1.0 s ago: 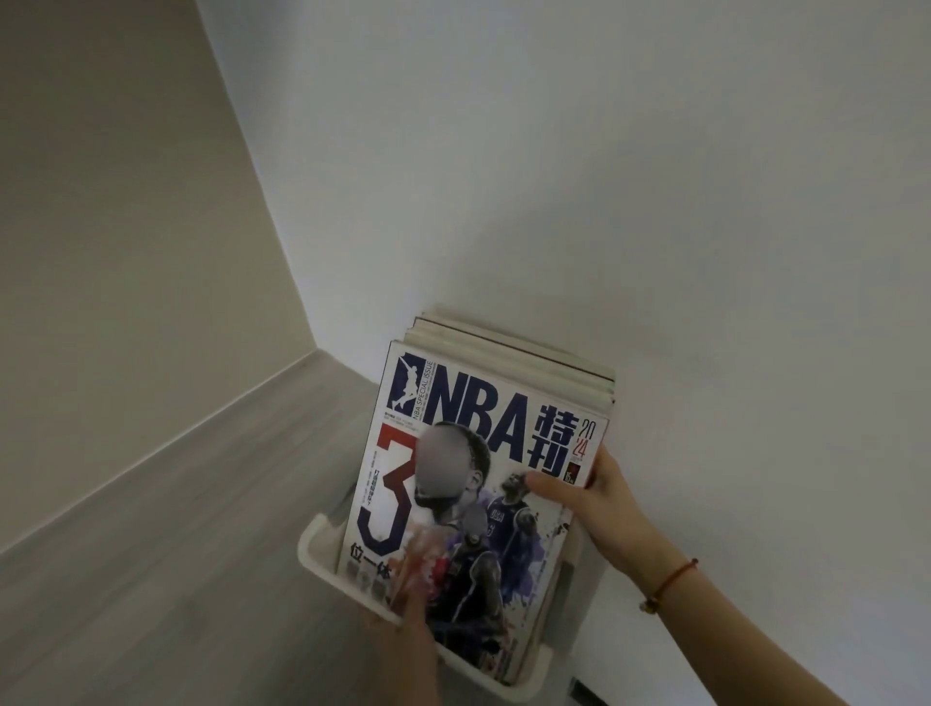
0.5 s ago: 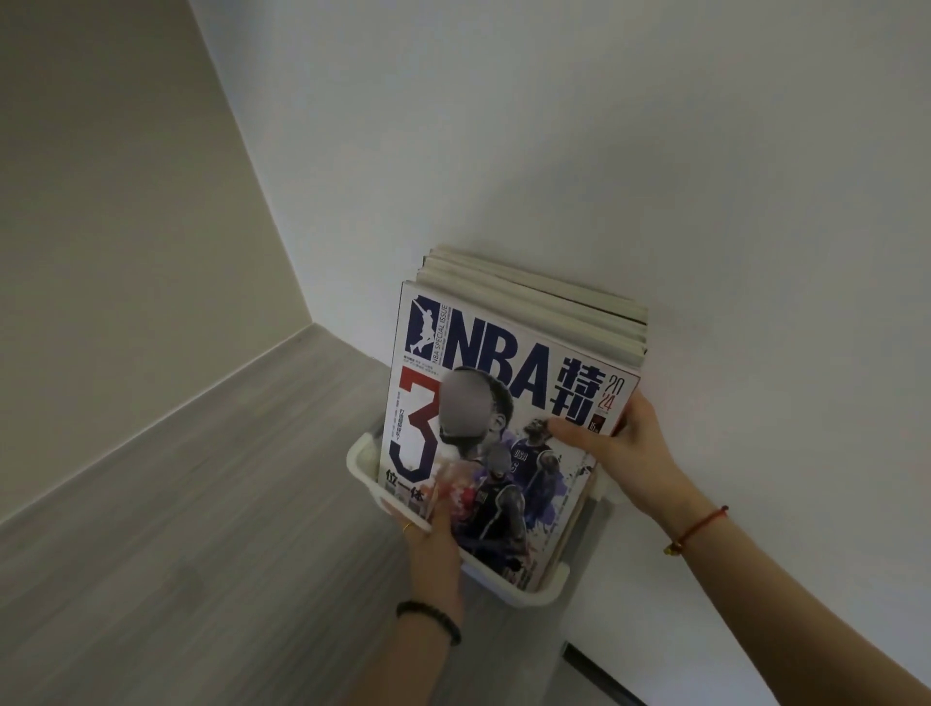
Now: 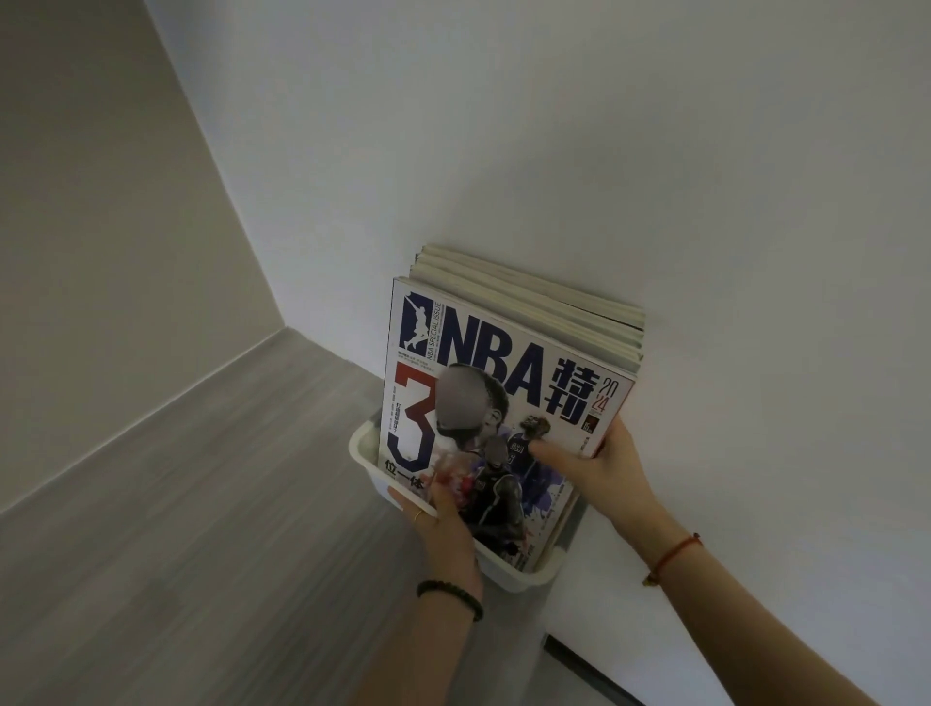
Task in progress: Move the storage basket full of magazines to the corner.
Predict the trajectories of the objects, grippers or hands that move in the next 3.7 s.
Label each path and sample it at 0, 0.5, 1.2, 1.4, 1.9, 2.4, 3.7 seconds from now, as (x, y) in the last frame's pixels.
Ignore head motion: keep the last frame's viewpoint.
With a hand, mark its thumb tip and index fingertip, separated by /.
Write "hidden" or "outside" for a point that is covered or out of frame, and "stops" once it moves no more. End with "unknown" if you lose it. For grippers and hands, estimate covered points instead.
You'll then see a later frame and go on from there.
left hand: (439, 474)/(423, 470) (450, 474)/(435, 475) (482, 520)/(454, 486) (392, 420)/(324, 404) (396, 283)/(450, 319) (387, 291)/(450, 303) (406, 291)/(453, 306)
right hand: (529, 445)/(554, 397) (532, 446)/(564, 405) (530, 444)/(558, 405) (525, 439)/(557, 397) (525, 439)/(563, 400) (533, 451)/(576, 405) (644, 413)/(599, 406)

